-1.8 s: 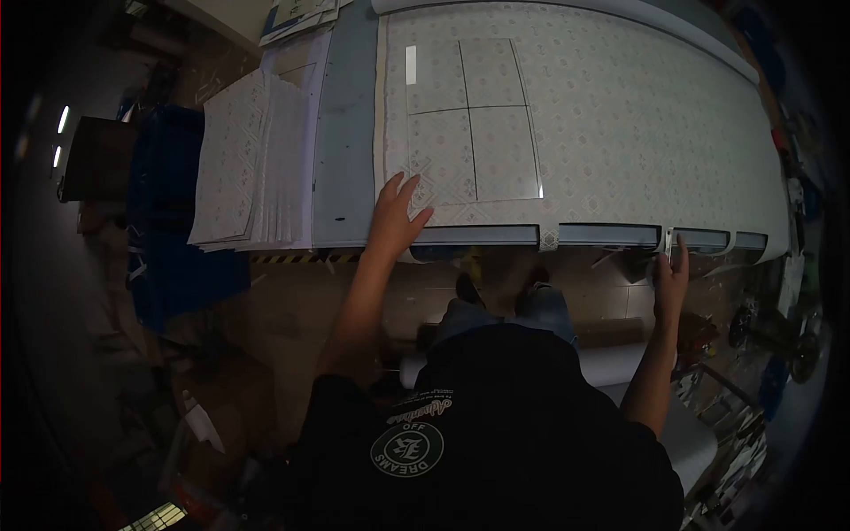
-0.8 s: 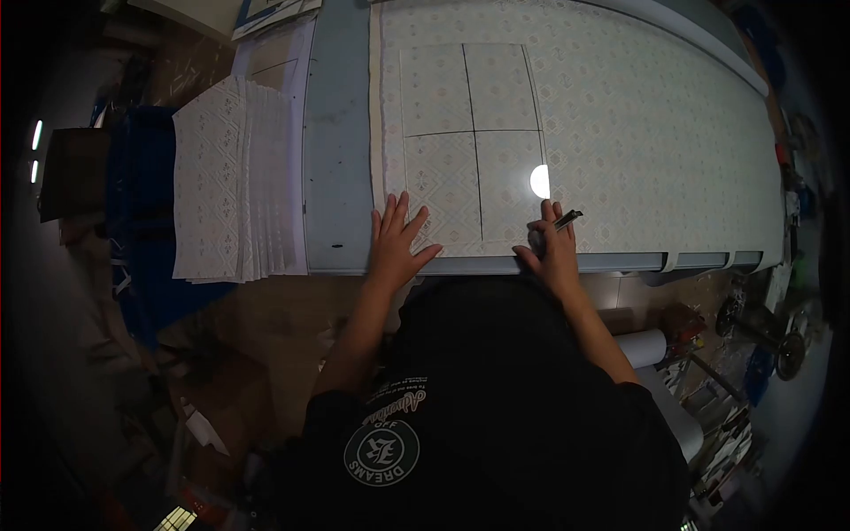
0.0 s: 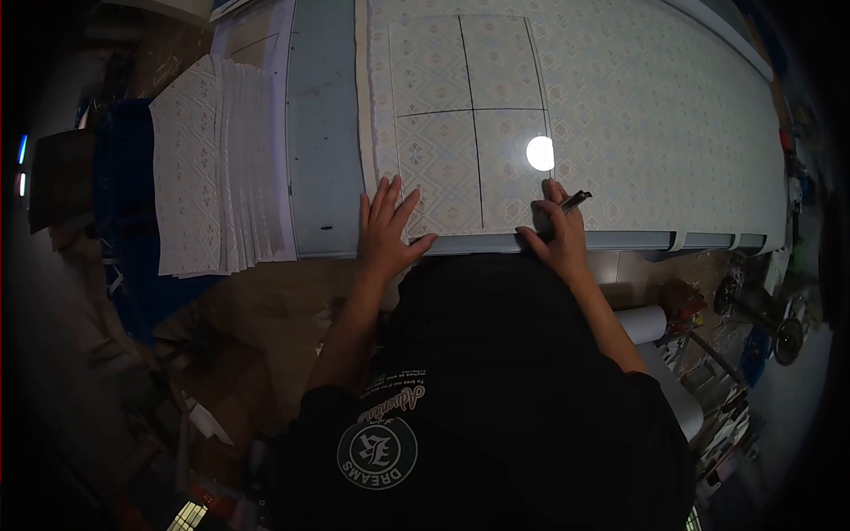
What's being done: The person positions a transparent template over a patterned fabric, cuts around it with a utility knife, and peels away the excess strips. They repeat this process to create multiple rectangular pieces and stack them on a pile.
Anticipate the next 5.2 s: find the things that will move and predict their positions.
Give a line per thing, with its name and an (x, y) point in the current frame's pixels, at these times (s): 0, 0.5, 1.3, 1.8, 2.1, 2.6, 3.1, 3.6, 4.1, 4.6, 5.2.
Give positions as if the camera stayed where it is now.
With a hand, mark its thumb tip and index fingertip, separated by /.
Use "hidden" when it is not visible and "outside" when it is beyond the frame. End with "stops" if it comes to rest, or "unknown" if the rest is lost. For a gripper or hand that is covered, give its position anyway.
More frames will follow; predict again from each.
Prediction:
gray utility knife: (563, 208) (557, 208) (558, 208) (558, 208) (558, 208) (558, 208) (558, 207) (558, 207) (616, 233) (578, 250) (571, 243)
left hand: (433, 235)/(418, 193) (432, 235)/(418, 193) (433, 236)/(421, 198) (433, 236)/(421, 200) (433, 236)/(420, 201) (433, 237)/(420, 200) (433, 237)/(420, 200) (433, 236)/(420, 199) (441, 193)/(430, 172) (537, 199)/(541, 133) (537, 203)/(538, 132)

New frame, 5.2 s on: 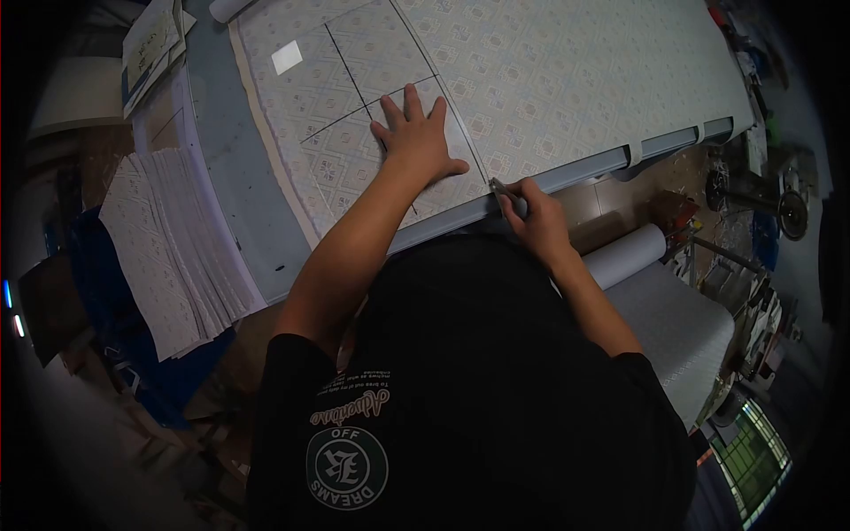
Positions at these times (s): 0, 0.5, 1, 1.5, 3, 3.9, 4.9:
gray utility knife: (509, 196) (507, 196) (458, 83) (423, 24) (279, 31) (445, 74) (505, 183)
left hand: (461, 169)/(436, 100) (461, 168)/(437, 99) (438, 142)/(424, 82) (392, 79)/(363, 30) (387, 78)/(350, 33) (399, 167)/(357, 141) (410, 203)/(357, 149)
right hand: (503, 199)/(510, 192) (501, 197)/(507, 190) (448, 81)/(458, 75) (416, 26)/(423, 17) (287, 36)/(280, 30) (445, 87)/(439, 79) (513, 183)/(506, 179)

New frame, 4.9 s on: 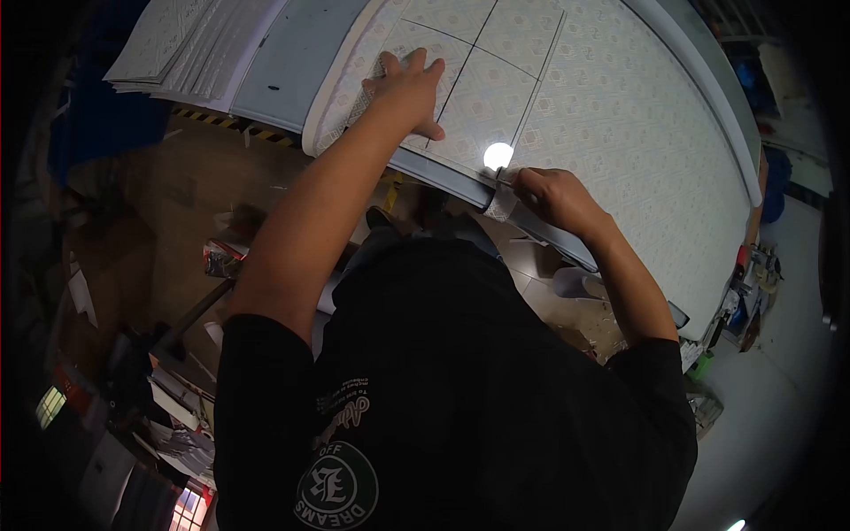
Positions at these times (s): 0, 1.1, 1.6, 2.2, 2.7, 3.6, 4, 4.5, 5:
transparent template with cross lines: (474, 45) (470, 45) (471, 44) (470, 42) (472, 43) (474, 46) (481, 52) (491, 48) (493, 56)
gray utility knife: (519, 189) (440, 154) (363, 124) (360, 137) (337, 138) (368, 82) (399, 25) outside outside
left hand: (433, 136)/(439, 63) (376, 109)/(429, 66) (383, 104)/(429, 66) (385, 95)/(427, 61) (386, 98)/(436, 64) (429, 39)/(452, 26) (444, 29)/(469, 21) (431, 12)/(460, 10) (447, 19)/(473, 12)
right hand: (524, 195)/(524, 187) (439, 160)/(441, 153) (360, 131)/(355, 117) (359, 146)/(359, 130) (335, 138)/(341, 134) (363, 79)/(374, 78) (389, 29)/(403, 19) outside outside

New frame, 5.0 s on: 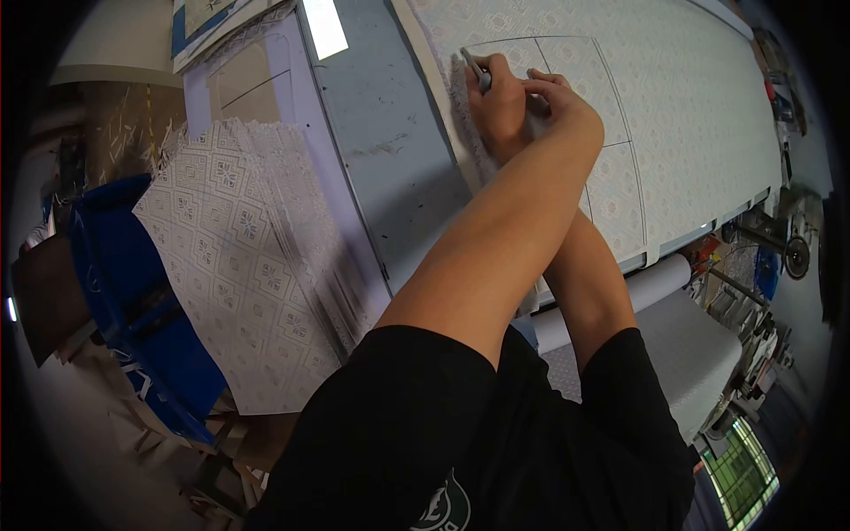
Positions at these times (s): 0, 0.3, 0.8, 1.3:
transparent template with cross lines: (592, 151) (578, 150) (585, 159) (603, 171)
gray utility knife: (475, 69) (518, 255) (645, 275) (658, 225)
left hand: (525, 132)/(528, 99) (535, 134)/(533, 94) (541, 146)/(526, 111) (541, 252)/(522, 241)
right hand: (465, 70)/(476, 64) (506, 242)/(504, 225) (631, 275)/(645, 263) (645, 234)/(653, 216)

